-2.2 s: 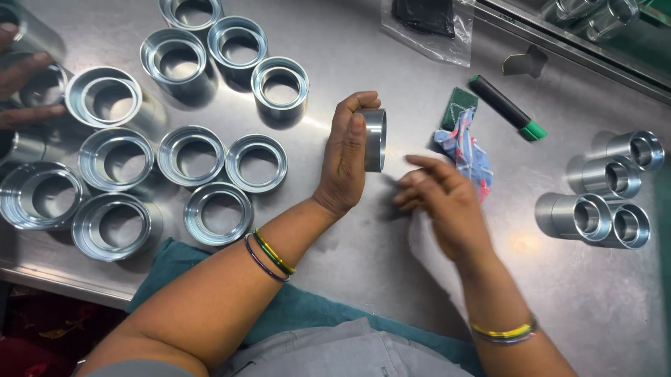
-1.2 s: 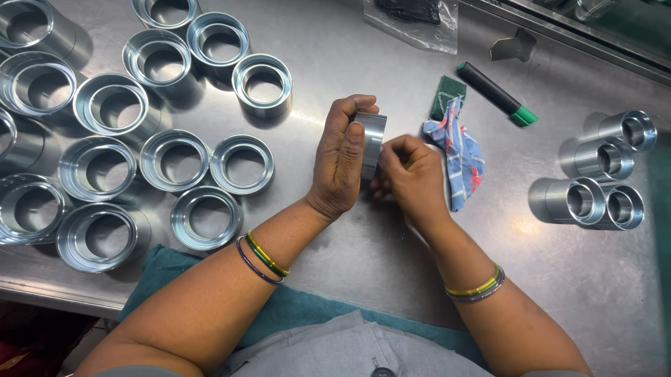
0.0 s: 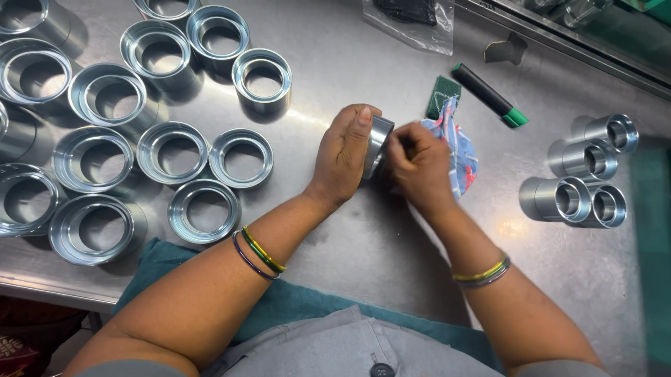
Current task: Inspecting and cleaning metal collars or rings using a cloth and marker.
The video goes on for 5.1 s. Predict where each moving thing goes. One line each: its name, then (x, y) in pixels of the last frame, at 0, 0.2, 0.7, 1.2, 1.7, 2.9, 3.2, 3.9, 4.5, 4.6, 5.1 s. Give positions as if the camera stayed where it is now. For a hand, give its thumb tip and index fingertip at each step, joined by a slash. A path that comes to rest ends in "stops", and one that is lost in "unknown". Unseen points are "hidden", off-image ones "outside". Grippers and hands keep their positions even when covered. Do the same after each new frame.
shiny metal collar: (375, 147) (379, 135) (371, 143) (366, 128) (359, 140) (320, 180) (314, 186) (312, 187) (311, 194) (322, 188) (339, 143)
black marker with green cap: (489, 95) (489, 95) (489, 95) (489, 95) (489, 95) (448, 93) (488, 102) (416, 125) (410, 115) (412, 110) (508, 126)
left hand: (361, 111)/(384, 122) (364, 119)/(378, 112) (369, 105)/(378, 136) (358, 109)/(380, 103) (340, 114)/(351, 94) (384, 136)/(386, 156) (370, 114)/(349, 102) (367, 129)/(362, 119) (361, 150)/(359, 134) (379, 136)/(374, 132) (382, 140)/(382, 133)
right hand: (389, 139)/(390, 144) (371, 163)/(376, 180) (392, 134)/(398, 143) (365, 164)/(363, 175) (365, 162)/(367, 147) (477, 69)/(456, 87) (465, 95)/(463, 92) (393, 135)/(400, 130) (381, 122)/(386, 111) (381, 114)/(387, 102) (480, 114)/(488, 98)

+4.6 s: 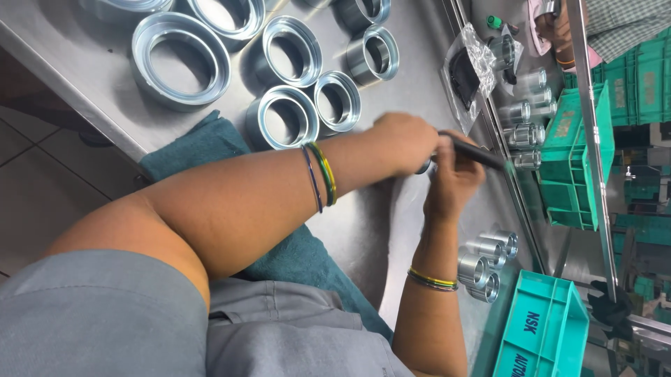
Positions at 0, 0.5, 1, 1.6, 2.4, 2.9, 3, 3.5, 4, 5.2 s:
shiny metal collar: (421, 164) (452, 139) (528, 164) (542, 170) (524, 146) (568, 146) stops
shiny metal collar: (373, 55) (373, 55) (373, 55) (373, 55) (373, 55) (373, 55) (373, 55) (373, 55) (356, 38) (390, 82)
black marker with green cap: (474, 153) (511, 208) (481, 199) (482, 202) (470, 204) (463, 191) (449, 186) (428, 112) (439, 21) (439, 21)
left hand: (421, 154)/(414, 148) (409, 159)/(410, 153) (427, 178)/(429, 160) (430, 180)/(431, 163) (416, 151)/(427, 139) (424, 172)/(462, 140) (425, 175)/(468, 140) (428, 137)/(443, 92) (383, 120)/(379, 54) (393, 123)/(396, 97)
right hand: (444, 140)/(452, 134) (504, 188)/(510, 181) (470, 176)/(480, 174) (474, 176)/(481, 172) (466, 182)/(472, 178) (459, 175)/(458, 171) (447, 170)/(448, 169) (427, 134)/(431, 132) (428, 148)/(458, 103) (500, 104)/(530, 101)

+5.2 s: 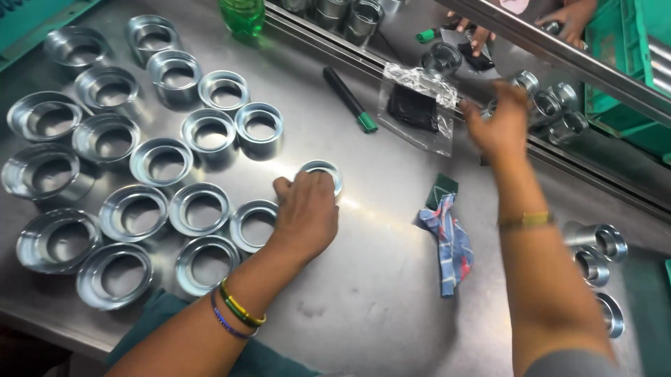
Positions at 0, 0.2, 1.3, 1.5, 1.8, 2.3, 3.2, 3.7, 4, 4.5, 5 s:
shiny metal collar: (319, 181) (352, 188) (385, 230) (386, 230) (389, 229) (384, 226) (361, 246) (514, 229) (526, 225) stops
shiny metal collar: (259, 130) (259, 130) (259, 130) (259, 130) (259, 130) (259, 130) (259, 130) (333, 178) (385, 213) (395, 247) (402, 242)
left hand: (340, 210)/(330, 189) (357, 211)/(358, 190) (367, 259)/(391, 223) (366, 259)/(391, 225) (369, 257)/(389, 218) (367, 253)/(388, 216) (358, 199)/(362, 225) (328, 190)/(304, 157) (352, 210)/(346, 192) (370, 253)/(388, 218) (374, 257)/(395, 222)
right hand: (458, 112)/(488, 89) (389, 185)/(397, 158) (407, 213)/(387, 202) (395, 218)/(396, 200) (404, 213)/(390, 204) (400, 219)/(383, 209) (372, 231)/(362, 232) (491, 234)/(505, 229) (422, 222)/(430, 208) (399, 215)/(397, 201) (413, 210)/(389, 205)

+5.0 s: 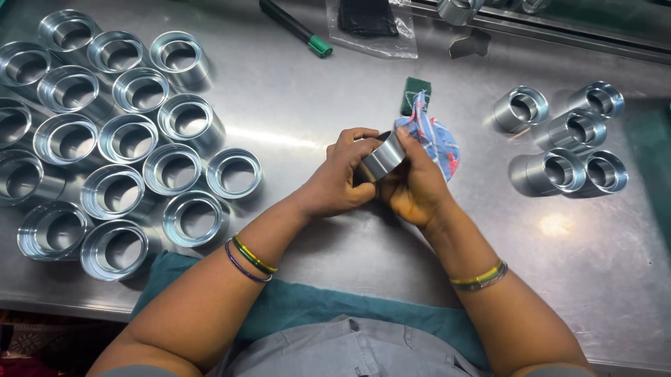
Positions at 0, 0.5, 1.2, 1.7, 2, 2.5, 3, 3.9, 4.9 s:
shiny metal collar: (383, 156) (383, 155) (372, 146) (352, 143) (351, 153) (440, 131) (521, 160) (515, 139) (515, 139)
shiny metal collar: (190, 124) (190, 124) (190, 124) (190, 124) (190, 124) (190, 124) (190, 124) (324, 113) (318, 110)
left hand: (371, 189)/(386, 148) (370, 187)/(384, 141) (346, 119)/(364, 135) (329, 119)/(359, 126) (334, 118)/(375, 131) (364, 130)/(360, 117) (329, 137)/(301, 82) (332, 146)/(337, 99) (346, 135)/(339, 98)
right hand: (402, 129)/(377, 131) (394, 139)/(385, 124) (396, 125)/(377, 138) (373, 184)/(366, 155) (382, 167)/(372, 141) (420, 165)/(429, 152) (482, 163)/(512, 118) (326, 115)/(337, 88) (336, 94)/(326, 90)

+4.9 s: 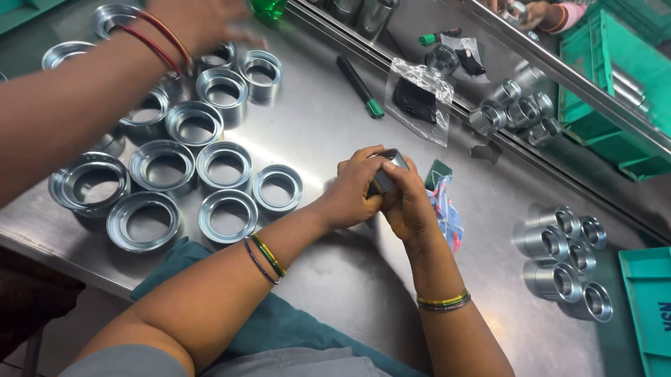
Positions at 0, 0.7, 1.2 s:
shiny metal collar: (388, 171) (312, 105) (300, 41)
shiny metal collar: (260, 74) (260, 74) (298, 116)
left hand: (388, 196)/(392, 164) (347, 148)/(303, 109) (376, 170)/(348, 120)
right hand: (395, 160)/(382, 153) (315, 110)/(328, 82) (291, 154)/(287, 131)

